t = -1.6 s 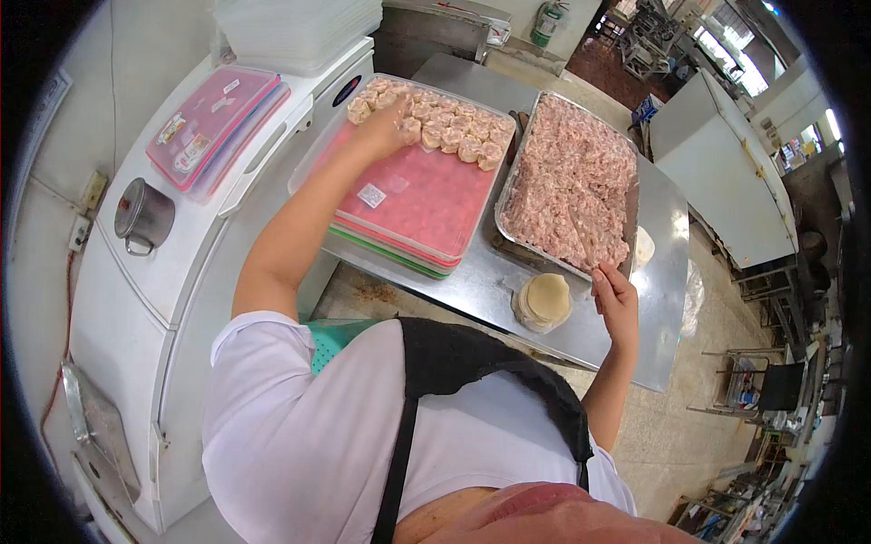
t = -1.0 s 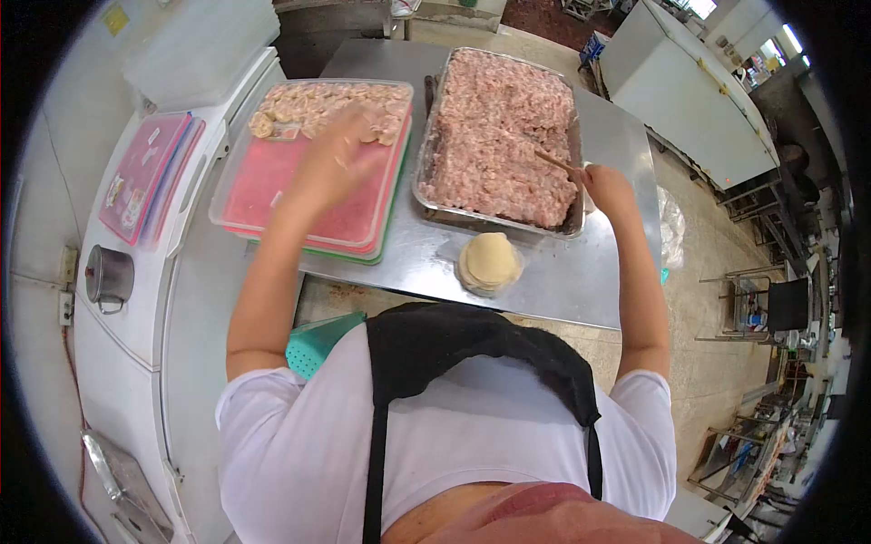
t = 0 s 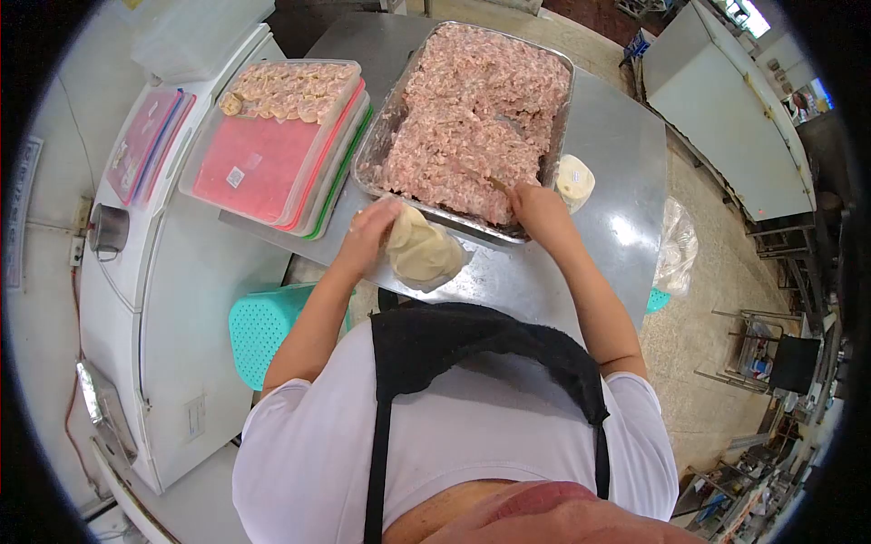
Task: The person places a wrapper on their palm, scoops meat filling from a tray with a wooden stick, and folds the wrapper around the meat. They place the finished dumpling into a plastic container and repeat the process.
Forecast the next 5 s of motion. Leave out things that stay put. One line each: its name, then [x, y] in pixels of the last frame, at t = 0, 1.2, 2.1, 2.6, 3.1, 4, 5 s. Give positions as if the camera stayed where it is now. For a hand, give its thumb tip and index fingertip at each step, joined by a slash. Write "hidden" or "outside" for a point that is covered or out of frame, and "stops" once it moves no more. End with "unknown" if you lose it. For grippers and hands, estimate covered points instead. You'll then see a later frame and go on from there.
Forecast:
round dumpling wrapper: [406, 226] [370, 211] [372, 196] [376, 246] [364, 217] [411, 233] [383, 237]
left hand: [393, 204]/[398, 204] [373, 209]/[374, 191] [372, 202]/[370, 179] [377, 266]/[381, 236] [366, 214]/[366, 196] [406, 230]/[412, 209] [393, 247]/[392, 222]
right hand: [518, 190]/[523, 195] [501, 190]/[510, 199] [438, 220]/[441, 206] [424, 302]/[432, 294] [434, 297]/[437, 287] [435, 241]/[446, 225] [450, 229]/[458, 220]

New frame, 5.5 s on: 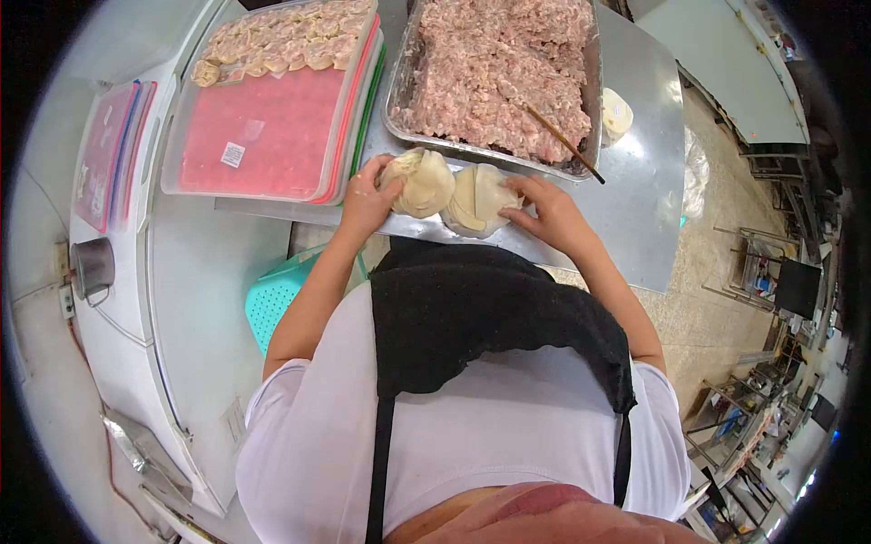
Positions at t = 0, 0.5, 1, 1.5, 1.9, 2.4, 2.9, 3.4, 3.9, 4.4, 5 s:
wooden stick: [562, 141] [562, 141] [562, 141] [562, 141] [562, 141] [551, 131] [552, 140] [552, 140] [538, 123] [539, 109] [533, 122]
stack of round wrappers: [456, 192] [458, 176] [488, 178] [472, 196] [468, 197] [464, 190] [476, 196] [468, 193] stops
round dumpling wrapper: hidden hidden hidden hidden hidden hidden [518, 190] [510, 185] [481, 166] [447, 152] [454, 187]
left hand: [404, 176]/[393, 161] [434, 160]/[430, 134] [426, 131]/[484, 132] [429, 180]/[428, 173] [465, 199]/[457, 170] [444, 193]/[435, 164] [473, 194]/[478, 172] [441, 185]/[451, 155] [473, 171]/[468, 162] [437, 159]/[449, 151] [465, 175]/[475, 178]
right hand: [506, 215]/[506, 182] [460, 179]/[457, 143] [493, 164]/[496, 130] [506, 189]/[518, 177] [489, 185]/[489, 163] [563, 154]/[570, 138] [530, 184]/[529, 178] [523, 174]/[527, 178] [545, 153]/[545, 141] [564, 131]/[564, 125] [553, 127]/[555, 121]

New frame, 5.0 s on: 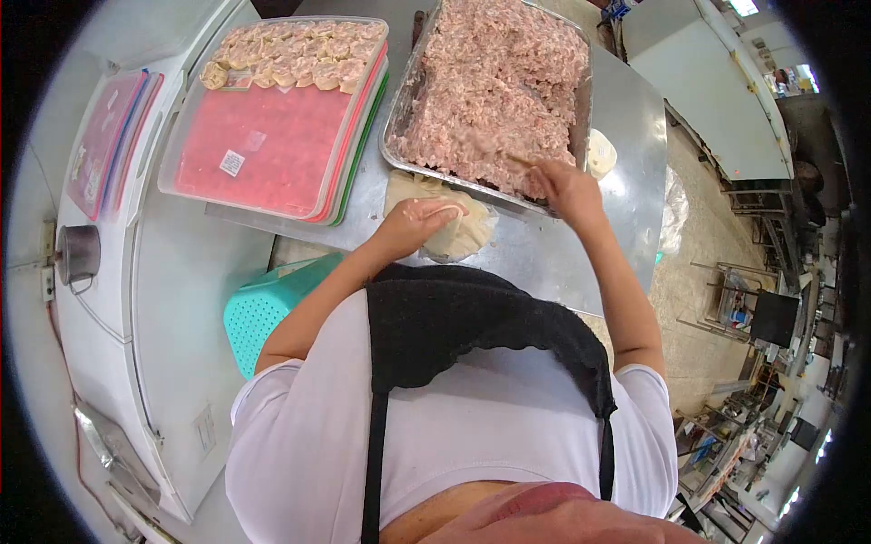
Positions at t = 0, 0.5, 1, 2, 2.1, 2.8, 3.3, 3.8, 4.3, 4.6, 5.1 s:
wooden stick: [521, 160] [506, 152] [509, 143] [514, 134] [511, 127] [604, 173] [557, 159] [604, 185] [398, 171] [267, 165] [431, 214]
round dumpling wrapper: [442, 218] [436, 193] [426, 182] [459, 107] [463, 92] [551, 139] [466, 137] [529, 155] [360, 131] [252, 146] [223, 109]
left hand: [454, 207]/[462, 210] [440, 177]/[450, 177] [422, 163]/[436, 157] [403, 66]/[462, 73] [421, 49]/[472, 58] [573, 173]/[575, 153] [488, 147]/[470, 117] [556, 193]/[538, 131] [390, 168]/[374, 101] [270, 172]/[265, 107] [231, 123]/[218, 87]
right hand: [540, 166]/[542, 160] [522, 163]/[519, 156] [522, 148]/[529, 149] [562, 163]/[558, 152] [546, 159]/[542, 139] [609, 189]/[594, 172] [572, 170]/[567, 159] [621, 198]/[613, 179] [478, 193]/[472, 163] [353, 186]/[354, 160] [457, 238]/[454, 220]

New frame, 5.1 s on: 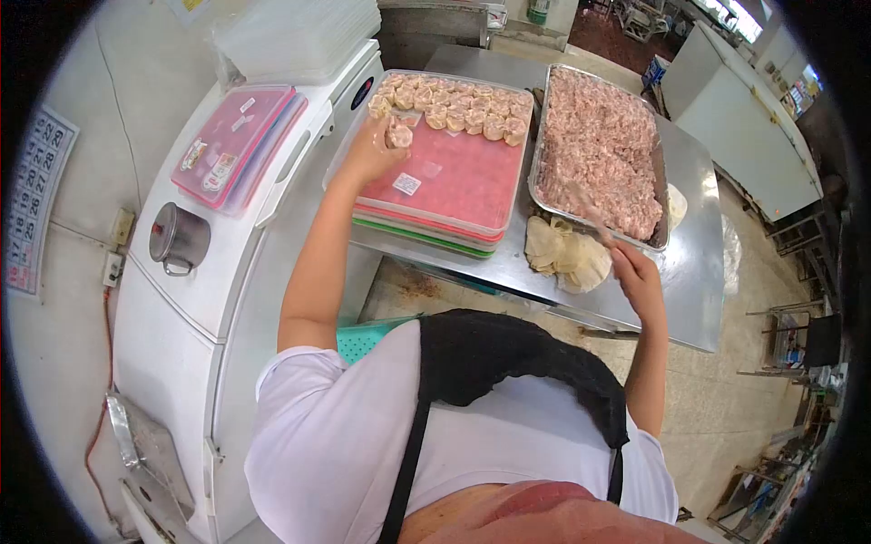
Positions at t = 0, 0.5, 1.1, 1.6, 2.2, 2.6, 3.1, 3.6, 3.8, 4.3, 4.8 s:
wooden stick: [600, 228] [657, 244] [654, 171] [643, 200] [628, 199] [635, 187] [647, 185] [646, 196] [639, 196] [647, 176] [678, 197]
round dumpling wrapper: [399, 136] [414, 112] stops
round dumpling wrapper: hidden hidden hidden hidden [582, 236] [577, 220] [563, 227] [588, 186] [619, 173] [597, 164] [642, 178]
left hand: [409, 149]/[395, 116] [424, 113]/[413, 73] [607, 251]/[608, 236] [599, 242]/[593, 235] [592, 240]/[589, 237] [579, 194]/[581, 194] [564, 203]/[573, 199] [580, 158]/[590, 158] [602, 137]/[620, 146] [580, 126]/[598, 139] [655, 189]/[666, 146]
right hand: [614, 249]/[606, 239] [666, 275]/[653, 278] [677, 183]/[679, 189] [663, 212]/[661, 213] [640, 205]/[643, 210] [652, 201]/[653, 206] [661, 199]/[661, 205] [660, 206]/[657, 214] [651, 213]/[645, 200] [671, 209]/[668, 191] [701, 217]/[688, 209]

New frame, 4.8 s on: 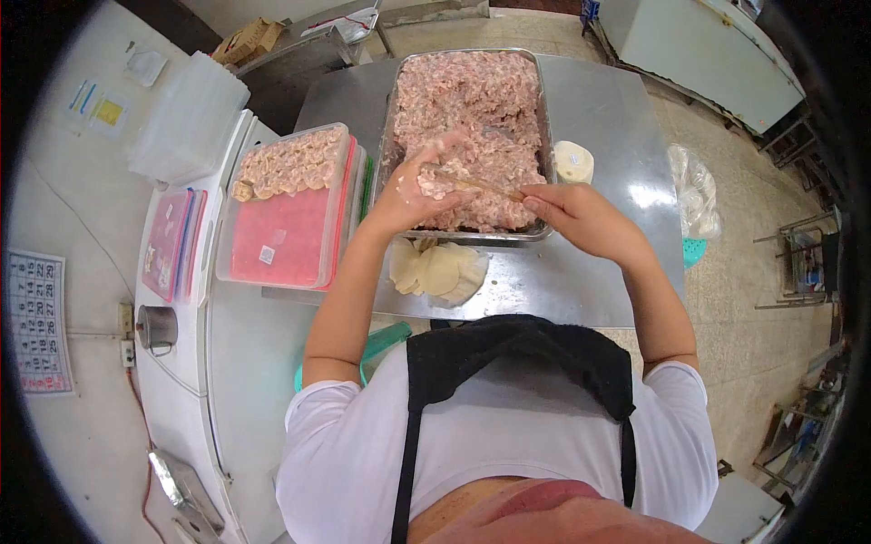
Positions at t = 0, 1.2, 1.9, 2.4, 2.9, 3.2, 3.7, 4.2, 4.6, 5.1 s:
wooden stick: [487, 186] [462, 203] [355, 240] [428, 263] [482, 192] [422, 183] [501, 129] [485, 158] [503, 189] [491, 194]
round dumpling wrapper: [435, 181] [415, 200] [255, 220] [251, 190] stops
round dumpling wrapper: hidden hidden hidden hidden hidden hidden hidden hidden [425, 263] [392, 206]
left hand: [461, 186]/[455, 126] [443, 218]/[434, 187] [261, 238]/[253, 216] [258, 186]/[241, 163] [251, 188]/[243, 172] [405, 213]/[403, 177] [448, 218]/[442, 212] [445, 277]/[436, 262] [422, 251]/[424, 249] [379, 198]/[386, 189]
right hand: [530, 202]/[520, 192] [524, 217]/[518, 194] [382, 267]/[386, 247] [437, 296]/[444, 277] [506, 233]/[508, 215] [469, 210]/[470, 199] [531, 126]/[538, 127] [512, 157]/[517, 159] [525, 192]/[532, 195] [507, 203]/[514, 205]

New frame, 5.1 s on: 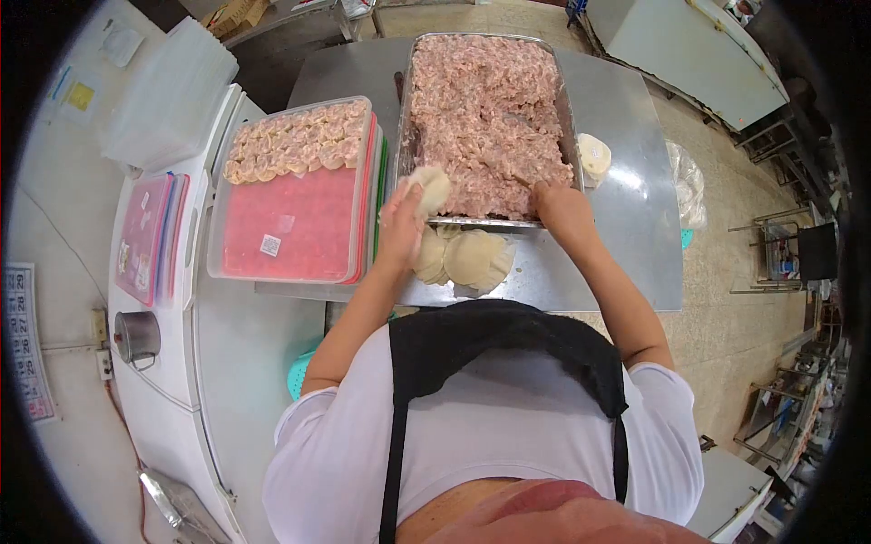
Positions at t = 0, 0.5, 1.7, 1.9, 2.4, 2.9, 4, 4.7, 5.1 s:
wooden stick: [525, 182] [501, 161] [535, 183] [543, 164] [571, 185] [463, 188] [529, 190] [580, 190] [553, 221]
round dumpling wrapper: [429, 190] [474, 152] [509, 177] [486, 169] [494, 184] [397, 199] [348, 172] stops
left hand: [418, 181]/[420, 171] [426, 123]/[467, 116] [522, 196]/[522, 155] [505, 182]/[485, 159] [519, 202]/[506, 162] [430, 220]/[416, 187] [349, 180]/[333, 133] [480, 262]/[477, 237] [477, 247]/[470, 245]
right hand: [542, 192]/[547, 194] [520, 179]/[516, 179] [579, 195]/[568, 180] [581, 180]/[574, 168] [602, 195]/[590, 184] [520, 209]/[512, 180] [550, 224]/[544, 215] [600, 199]/[605, 203] [570, 215]/[579, 221]

